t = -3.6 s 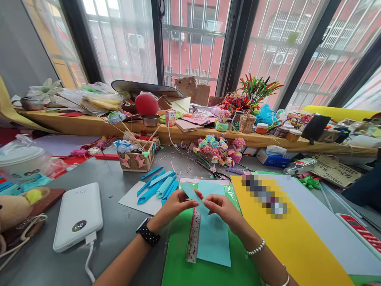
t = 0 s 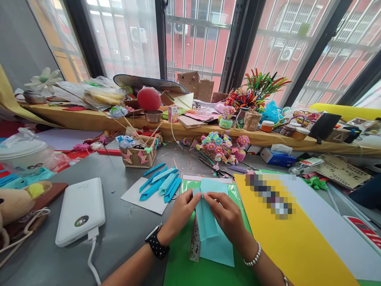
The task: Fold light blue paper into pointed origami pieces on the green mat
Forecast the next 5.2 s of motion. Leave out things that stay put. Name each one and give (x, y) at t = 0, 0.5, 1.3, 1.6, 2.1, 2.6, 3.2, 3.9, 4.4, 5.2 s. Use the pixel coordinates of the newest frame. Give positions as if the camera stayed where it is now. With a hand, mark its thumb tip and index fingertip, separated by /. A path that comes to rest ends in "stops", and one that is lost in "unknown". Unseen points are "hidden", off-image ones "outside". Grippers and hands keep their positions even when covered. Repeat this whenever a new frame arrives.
small light blue paper strip: (206, 215) (202, 213) (201, 226) (201, 227) (201, 225) (201, 227) (201, 219) (200, 224) (201, 232) (198, 225)
left hand: (202, 193)/(199, 204) (201, 192)/(199, 201) (207, 205)/(205, 214) (207, 207)/(205, 214) (208, 207)/(206, 213) (209, 211)/(210, 214) (205, 200)/(204, 205) (206, 199)/(204, 206) (206, 201)/(203, 209) (202, 195)/(197, 203)
right hand: (211, 204)/(202, 195) (210, 205)/(201, 194) (207, 199)/(210, 207) (206, 202)/(211, 210) (207, 199)/(210, 207) (207, 200)/(214, 211) (208, 198)/(211, 208) (207, 201)/(210, 211) (205, 205)/(212, 215) (211, 198)/(214, 208)

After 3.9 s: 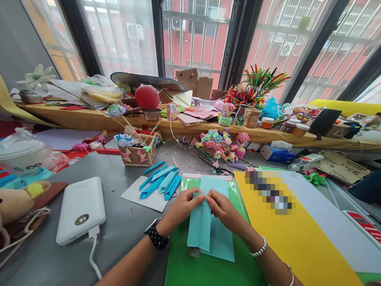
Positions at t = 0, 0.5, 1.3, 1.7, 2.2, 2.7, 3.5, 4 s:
small light blue paper strip: (200, 221) (201, 228) (198, 221) (201, 215) (196, 224) (204, 183) (206, 180) (206, 181)
left hand: (206, 196)/(204, 203) (206, 198)/(203, 206) (202, 192)/(197, 200) (206, 199)/(204, 192) (208, 210)/(207, 196) (198, 185)/(192, 179) (202, 189)/(199, 195) (202, 191)/(199, 194)
right hand: (207, 198)/(210, 208) (205, 202)/(212, 212) (211, 195)/(214, 205) (210, 196)/(215, 203) (205, 201)/(208, 203) (218, 185)/(220, 188) (207, 195)/(206, 196) (212, 196)/(202, 195)

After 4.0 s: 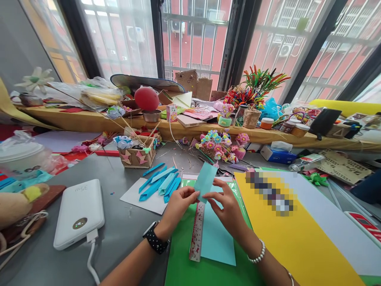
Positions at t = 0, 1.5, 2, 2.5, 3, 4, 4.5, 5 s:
small light blue paper strip: (205, 183) (206, 185) (204, 182) (206, 184) (206, 186) (198, 194) (206, 210) (206, 213)
left hand: (201, 193)/(199, 196) (208, 202)/(201, 191) (208, 200)/(201, 189) (208, 202)/(201, 192) (210, 203)/(198, 195) (204, 194)/(201, 187) (213, 205)/(211, 201) (208, 198)/(203, 207)
right hand: (212, 198)/(202, 197) (208, 197)/(207, 198) (207, 196)/(209, 196) (208, 195)/(212, 207) (205, 198)/(211, 206) (200, 210)/(209, 219) (210, 195)/(213, 199) (211, 200)/(205, 195)

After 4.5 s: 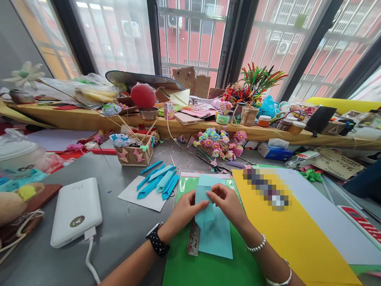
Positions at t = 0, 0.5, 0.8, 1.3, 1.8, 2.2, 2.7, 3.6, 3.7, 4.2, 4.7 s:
small light blue paper strip: (204, 207) (204, 209) (202, 207) (201, 207) (203, 214) (203, 215) (200, 219) (199, 217) (199, 214) (204, 178) (197, 183)
left hand: (211, 201)/(209, 198) (206, 194)/(201, 203) (202, 190)/(194, 201) (202, 190)/(195, 201) (207, 199)/(204, 209) (207, 200)/(201, 210) (209, 205)/(205, 213) (208, 204)/(198, 213) (208, 205)/(201, 211) (204, 192)/(201, 189) (202, 191)/(200, 196)
right hand: (208, 191)/(211, 195) (209, 197)/(203, 192) (208, 198)/(200, 191) (208, 198)/(199, 193) (209, 192)/(208, 198) (208, 193)/(208, 199) (207, 193)/(211, 204) (205, 194)/(208, 202) (205, 195)/(210, 201) (212, 185)/(215, 192) (204, 193)/(203, 202)

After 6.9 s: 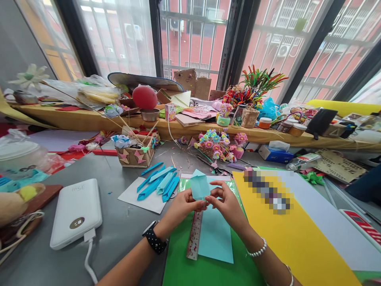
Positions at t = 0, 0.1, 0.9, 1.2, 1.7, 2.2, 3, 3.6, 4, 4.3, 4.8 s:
small light blue paper strip: (199, 187) (199, 186) (196, 190) (195, 191) (193, 189) (192, 188) (194, 190) (192, 189) (190, 187) stops
left hand: (208, 202)/(206, 196) (208, 202)/(206, 196) (208, 201)/(207, 206) (207, 201)/(206, 206) (205, 196)/(206, 204) (205, 196)/(204, 207) (205, 196)/(202, 210) (205, 195)/(202, 213) (203, 192)/(202, 208) stops
right hand: (208, 195)/(210, 185) (208, 194)/(208, 188) (207, 194)/(207, 200) (206, 195)/(208, 201) (207, 194)/(208, 207) stops

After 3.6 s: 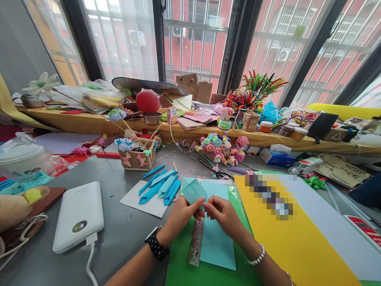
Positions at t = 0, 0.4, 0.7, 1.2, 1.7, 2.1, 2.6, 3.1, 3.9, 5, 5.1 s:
small light blue paper strip: (195, 193) (193, 190) (193, 192) (192, 190) (199, 193) (200, 195) (201, 190) (205, 199) (205, 202) stops
left hand: (207, 199)/(204, 218) (205, 196)/(204, 213) (205, 196)/(204, 212) (204, 194)/(203, 211) (211, 202)/(206, 216) (211, 203)/(208, 221) (208, 199)/(205, 205) (199, 195)/(199, 197) (200, 199)/(203, 194) (203, 199)/(205, 198) (203, 200)/(205, 198)
right hand: (204, 203)/(209, 214) (207, 200)/(208, 211) (206, 201)/(208, 212) (207, 200)/(208, 212) (210, 198)/(213, 208) (210, 198)/(213, 208) (211, 197)/(215, 202) (215, 195)/(216, 197) (215, 198)/(209, 196) (212, 197)/(207, 198) (212, 197)/(207, 197)

